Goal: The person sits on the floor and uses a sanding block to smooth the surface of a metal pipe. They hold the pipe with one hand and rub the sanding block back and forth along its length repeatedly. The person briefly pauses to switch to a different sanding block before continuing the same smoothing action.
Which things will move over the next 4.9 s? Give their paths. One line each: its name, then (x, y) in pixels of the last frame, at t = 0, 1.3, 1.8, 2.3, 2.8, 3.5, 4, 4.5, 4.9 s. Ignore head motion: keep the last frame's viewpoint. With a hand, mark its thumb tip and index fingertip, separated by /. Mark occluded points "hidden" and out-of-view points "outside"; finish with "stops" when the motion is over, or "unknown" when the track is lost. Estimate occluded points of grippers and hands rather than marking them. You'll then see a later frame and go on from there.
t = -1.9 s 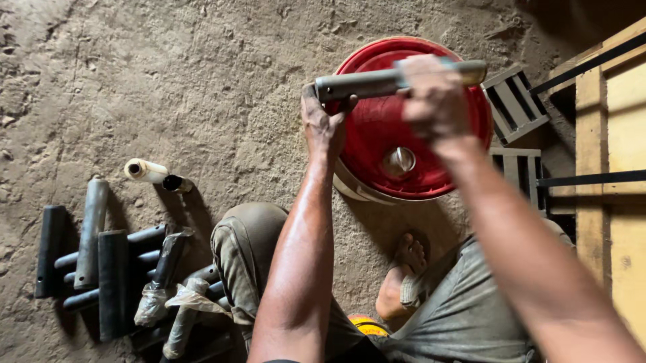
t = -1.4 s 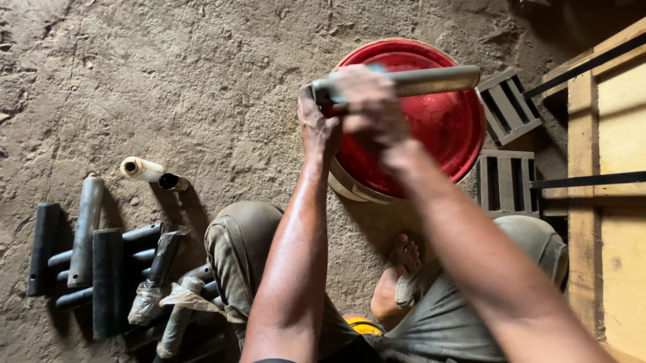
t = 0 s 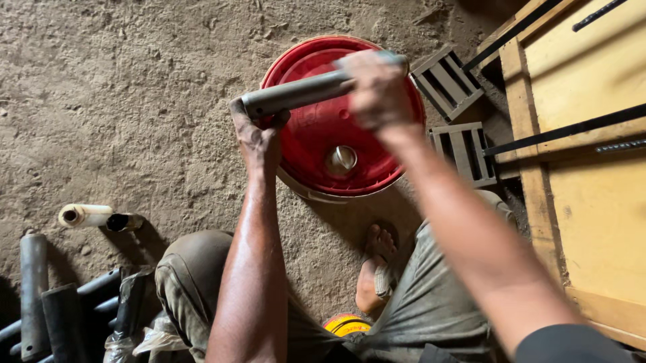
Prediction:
blue-green sanding pad: (368, 69) (370, 67) (268, 94) (311, 81) (388, 68) (331, 80) (384, 68) (351, 68) (260, 97)
right hand: (349, 72)/(345, 74) (355, 65)/(347, 68) (258, 109)/(250, 95) (312, 89)/(304, 85) (379, 61)/(370, 71) (316, 78)/(311, 74) (351, 72)/(344, 80) (335, 67)/(338, 76) (239, 125)/(247, 107)

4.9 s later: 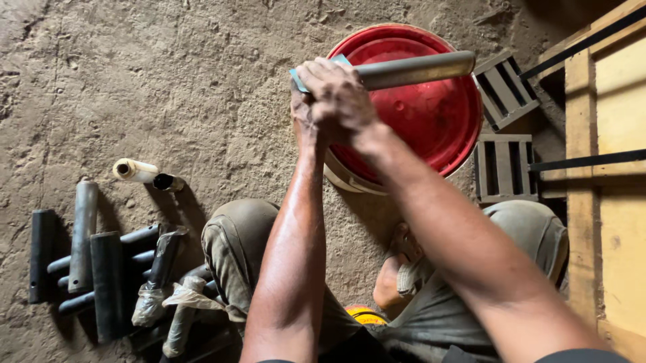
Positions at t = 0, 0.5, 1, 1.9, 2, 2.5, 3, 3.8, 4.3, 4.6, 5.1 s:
blue-green sanding pad: (321, 74) (364, 67) (448, 56) (338, 74) (376, 68) (332, 77) (371, 68) (326, 74) (366, 74) (421, 64) (319, 75)
left hand: (335, 86)/(308, 70) (343, 91)/(314, 74) (353, 92)/(318, 73) (332, 88)/(314, 72) (340, 89)/(315, 73) (332, 84)/(312, 71) (341, 88)/(314, 71) (335, 89)/(312, 78) stops
right hand: (297, 100)/(305, 83) (356, 70)/(360, 71) (433, 59)/(427, 59) (324, 82)/(320, 68) (357, 84)/(355, 73) (327, 91)/(316, 69) (353, 62)/(349, 58) (345, 85)/(337, 75) (372, 70)/(365, 72) (402, 63)/(396, 65) (334, 71)/(331, 75)

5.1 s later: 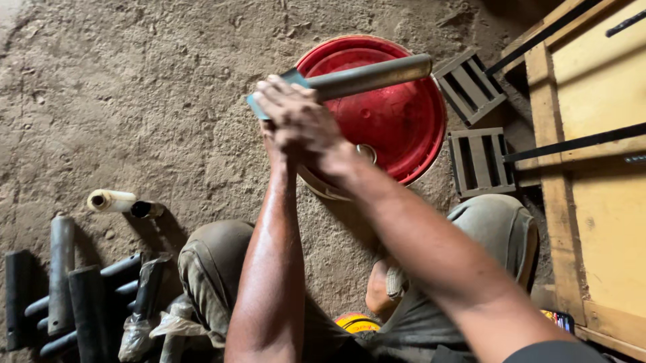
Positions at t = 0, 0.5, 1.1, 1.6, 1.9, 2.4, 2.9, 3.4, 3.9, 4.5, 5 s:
blue-green sanding pad: (279, 94) (301, 84) (372, 72) (419, 61) (298, 90) (351, 78) (414, 63) (388, 69) (294, 89) (296, 87) (352, 83)
left hand: (303, 107)/(276, 94) (295, 106)/(282, 95) (309, 105)/(277, 83) (308, 104)/(278, 93) (298, 103)/(270, 89) (302, 109)/(270, 91) (298, 107)/(276, 91) (301, 106)/(268, 87) (286, 117)/(262, 94) (272, 106)/(268, 99) (305, 108)/(266, 90)
right hand: (292, 89)/(291, 93) (278, 85)/(275, 88) (353, 69)/(349, 68) (408, 54)/(400, 58) (292, 99)/(288, 91) (339, 65)/(334, 69) (385, 73)/(383, 82) (358, 70)/(362, 76) (284, 91)/(282, 93) (274, 103)/(276, 89) (331, 78)/(324, 73)

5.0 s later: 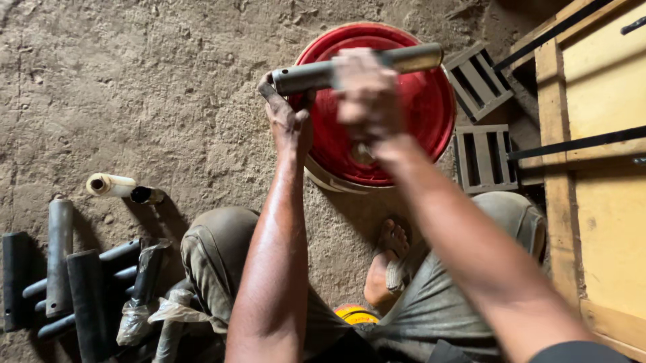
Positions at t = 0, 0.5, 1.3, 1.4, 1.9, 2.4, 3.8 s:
blue-green sanding pad: (360, 69) (425, 55) (346, 68) (301, 75) (357, 72) (407, 59) (346, 74)
right hand: (339, 62)/(331, 57) (413, 55)/(415, 48) (331, 64)/(330, 59) (285, 66)/(284, 63) (343, 62)/(334, 60) (391, 61)/(389, 54) (324, 94)/(324, 66)

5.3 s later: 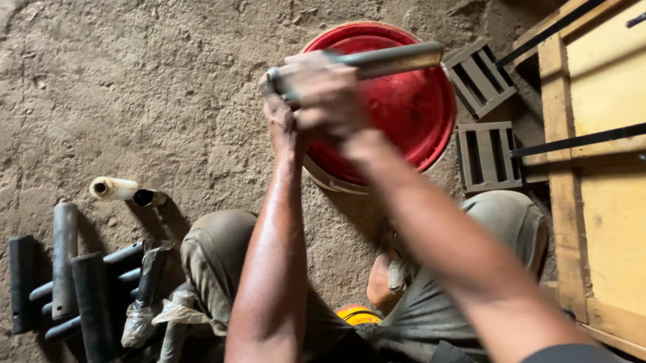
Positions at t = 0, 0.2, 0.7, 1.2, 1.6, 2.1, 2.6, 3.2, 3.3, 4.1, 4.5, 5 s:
blue-green sanding pad: (310, 75) (315, 73) (290, 79) (382, 63) (381, 55) (420, 55) (351, 76) (362, 74) (406, 63) (423, 57) (364, 60) (428, 57)
left hand: (295, 100)/(272, 85) (278, 93)/(272, 83) (299, 97)/(267, 79) (318, 96)/(284, 83) (311, 98)/(270, 74) (312, 93)/(278, 79) (309, 108)/(281, 85) (305, 97)/(274, 76) (306, 97)/(273, 76) (307, 95)/(267, 76) (303, 96)/(273, 76) (313, 96)/(284, 83)
right hand: (299, 64)/(300, 71) (298, 80)/(298, 80) (292, 78)/(291, 75) (388, 56)/(384, 53) (365, 58)/(359, 55) (413, 58)/(410, 45) (344, 99)/(329, 82) (354, 70)/(349, 79) (382, 65)/(377, 68) (411, 54)/(406, 49) (360, 61)/(358, 60) (420, 52)/(416, 53)

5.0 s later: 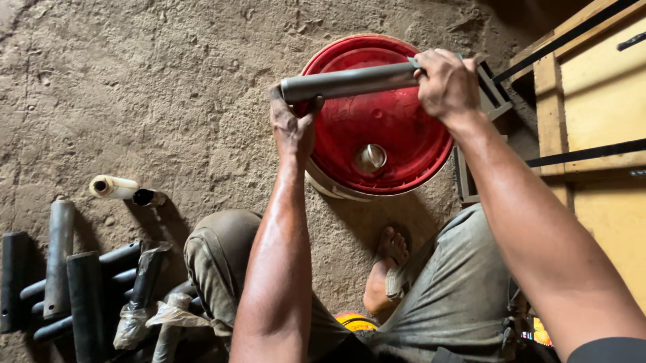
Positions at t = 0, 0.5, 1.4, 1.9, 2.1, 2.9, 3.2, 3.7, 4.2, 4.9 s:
grey metal pipe: (367, 80) (364, 81) (354, 82) (361, 78) (360, 81) (365, 79) (366, 79) (365, 77) (369, 80) (362, 76)
blue-green sanding pad: (434, 65) (309, 81) (409, 68) (299, 83) (394, 69) (405, 70) (324, 81) (309, 80) (380, 72) (356, 71)
left hand: (320, 97)/(292, 84) (307, 97)/(279, 78) (312, 100)/(286, 80) (303, 99)/(278, 80) (315, 97)/(280, 79) (321, 96)/(285, 85) (318, 100)/(286, 84) (305, 94)/(285, 88) (320, 100)/(290, 90) (314, 102)/(281, 82)
right hand: (426, 59)/(422, 59) (324, 73)/(321, 72) (405, 74)/(393, 74) (288, 90)/(286, 85) (382, 65)/(376, 77) (387, 63)/(389, 73) (304, 83)/(312, 89) (300, 80)/(299, 82) (360, 63)/(354, 67) (353, 63)/(349, 64)

